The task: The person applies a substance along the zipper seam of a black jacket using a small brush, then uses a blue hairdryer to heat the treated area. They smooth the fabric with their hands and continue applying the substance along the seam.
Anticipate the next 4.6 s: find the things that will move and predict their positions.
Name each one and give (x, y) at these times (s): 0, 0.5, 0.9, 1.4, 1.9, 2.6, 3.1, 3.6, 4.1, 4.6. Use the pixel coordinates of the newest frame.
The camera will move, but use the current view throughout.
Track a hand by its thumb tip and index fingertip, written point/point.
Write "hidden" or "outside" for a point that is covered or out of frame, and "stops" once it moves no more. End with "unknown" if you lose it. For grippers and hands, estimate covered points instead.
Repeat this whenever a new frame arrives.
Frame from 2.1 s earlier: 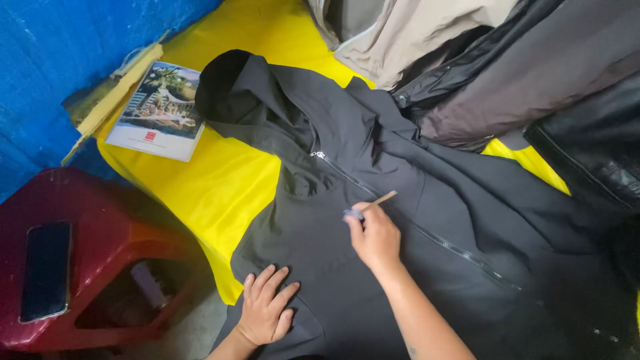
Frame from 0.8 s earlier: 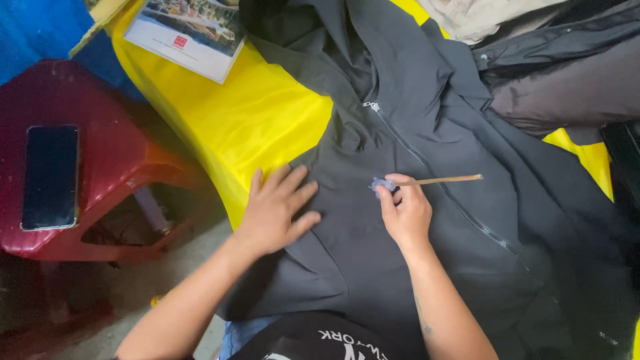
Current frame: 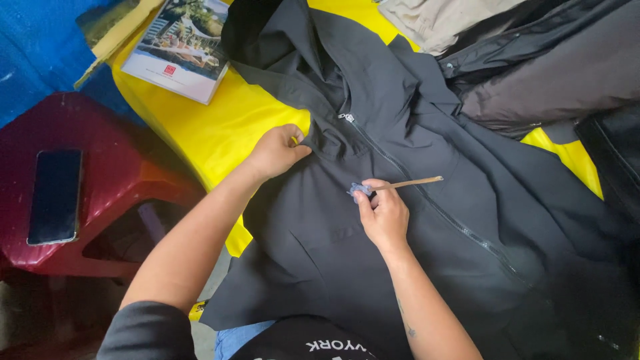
wooden stick with blue-grey swab tip: (396, 185) (394, 184) (396, 186) (398, 188) (408, 197) (375, 200) (342, 193) (295, 209) (310, 231) (317, 229)
left hand: (309, 150)/(306, 144) (318, 144)/(313, 150) (313, 141)/(313, 130) (309, 146)/(305, 137) (303, 233)/(298, 207) (261, 216)/(246, 190) (259, 217)/(246, 192) (254, 214)/(263, 199) (249, 214)/(252, 191) (251, 214)/(253, 189)
right hand: (357, 195)/(366, 186) (357, 193)/(366, 186) (357, 195)/(365, 186) (357, 195)/(367, 187) (359, 195)/(366, 192) (324, 192)/(329, 198) (298, 209)/(305, 203) (269, 214)/(270, 210) (277, 231)/(277, 224) (287, 231)/(287, 224)

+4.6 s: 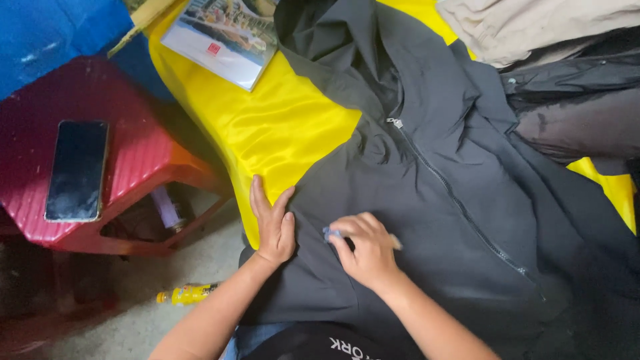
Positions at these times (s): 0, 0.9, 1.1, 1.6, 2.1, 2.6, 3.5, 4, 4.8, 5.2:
wooden stick with blue-grey swab tip: (361, 238) (322, 213) (362, 236) (360, 192) (339, 203) (398, 161) (391, 189) (405, 223) (436, 226) (441, 253)
left hand: (289, 213)/(294, 186) (291, 215)/(296, 188) (291, 215)/(296, 188) (291, 215)/(299, 191) (289, 214)/(297, 192) (291, 214)/(299, 192) (293, 212)/(297, 192) (365, 235)/(367, 211) (376, 242)/(372, 205) (387, 210)/(390, 180)
right hand: (329, 236)/(330, 229) (307, 218)/(309, 212) (328, 236)/(329, 230) (327, 198)/(330, 191) (327, 204)/(327, 196) (350, 181)/(354, 175) (359, 206)/(358, 204) (372, 228)/(376, 224) (406, 231)/(406, 229) (408, 241)/(401, 237)

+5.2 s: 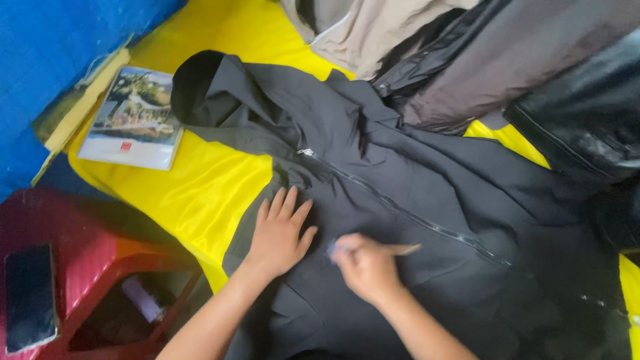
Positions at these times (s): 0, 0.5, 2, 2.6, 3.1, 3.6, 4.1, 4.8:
wooden stick with blue-grey swab tip: (374, 250) (418, 225) (374, 251) (386, 237) (361, 248) (359, 249) (387, 235) (410, 216)
left hand: (315, 229)/(310, 202) (311, 210)/(300, 183) (330, 268)/(319, 234) (310, 265)/(309, 239) (305, 264)/(307, 241) (313, 264)/(314, 241) (314, 261)/(315, 241) (323, 212)/(323, 192)
right hand: (341, 250)/(338, 249) (372, 219)/(376, 218) (347, 253)/(344, 251) (350, 240)/(352, 234) (320, 254)/(325, 249) (327, 252)/(330, 242) (355, 238)/(354, 232) (380, 216)/(387, 212)

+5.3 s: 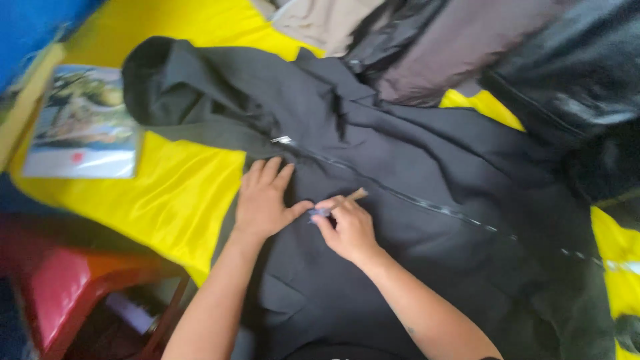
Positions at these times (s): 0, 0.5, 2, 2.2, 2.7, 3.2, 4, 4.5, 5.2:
wooden stick with blue-grey swab tip: (338, 204) (350, 207) (397, 177) (340, 206) (332, 198) (345, 206) (342, 196) (321, 204) (348, 177)
notebook with photo cover: (84, 122) (84, 122) (84, 122) (84, 122) (80, 120) (85, 114) (82, 104) (92, 99) (58, 105)
left hand: (309, 205)/(290, 167) (304, 205)/(292, 171) (90, 189)/(81, 185) (79, 183)/(75, 177) (59, 170)/(40, 160) (78, 160)/(51, 151) (106, 152)/(48, 145) (93, 143)/(69, 144) (22, 132)/outside
right hand: (315, 216)/(318, 207) (317, 210)/(323, 209) (353, 185)/(358, 178) (300, 221)/(300, 210) (295, 221)/(293, 213) (303, 212)/(305, 208) (300, 212)/(310, 214) (286, 225)/(305, 236) (304, 191)/(316, 198)

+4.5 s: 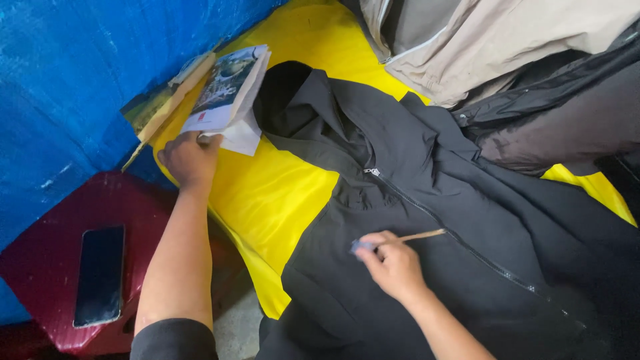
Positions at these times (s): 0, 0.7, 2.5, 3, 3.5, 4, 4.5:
wooden stick with blue-grey swab tip: (398, 239) (431, 220) (361, 223) (351, 223) (358, 250) (357, 240) (406, 237)
notebook with photo cover: (226, 100) (203, 99) hidden hidden (266, 116) stops
left hand: (219, 136)/(201, 132) (175, 116)/(150, 126) unknown
right hand: (360, 250)/(375, 266) (383, 222)/(392, 232) (357, 232)/(356, 218) (350, 230)/(346, 214) (348, 253)/(351, 241) (346, 243)/(352, 240) (374, 226)/(378, 226)

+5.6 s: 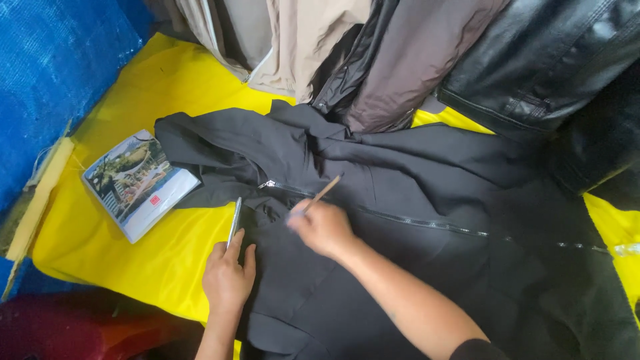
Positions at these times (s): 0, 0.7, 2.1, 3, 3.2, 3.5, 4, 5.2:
wooden stick with blue-grey swab tip: (315, 198) (321, 192) (348, 221) (348, 221) (348, 221) (348, 221) (348, 221) (333, 238)
silver and blue pen: (235, 224) (232, 224) (542, 328) hidden hidden hidden hidden hidden
left hand: (253, 246)/(241, 231) (239, 250)/(240, 231) (425, 314)/(436, 290) (367, 260)/(368, 246) (362, 262)/(364, 246) (364, 264)/(365, 249) (341, 247)/(341, 229) (321, 241)/(323, 230)
right hand: (292, 218)/(292, 220) (300, 221)/(309, 214) (586, 358)/(579, 352) outside unknown

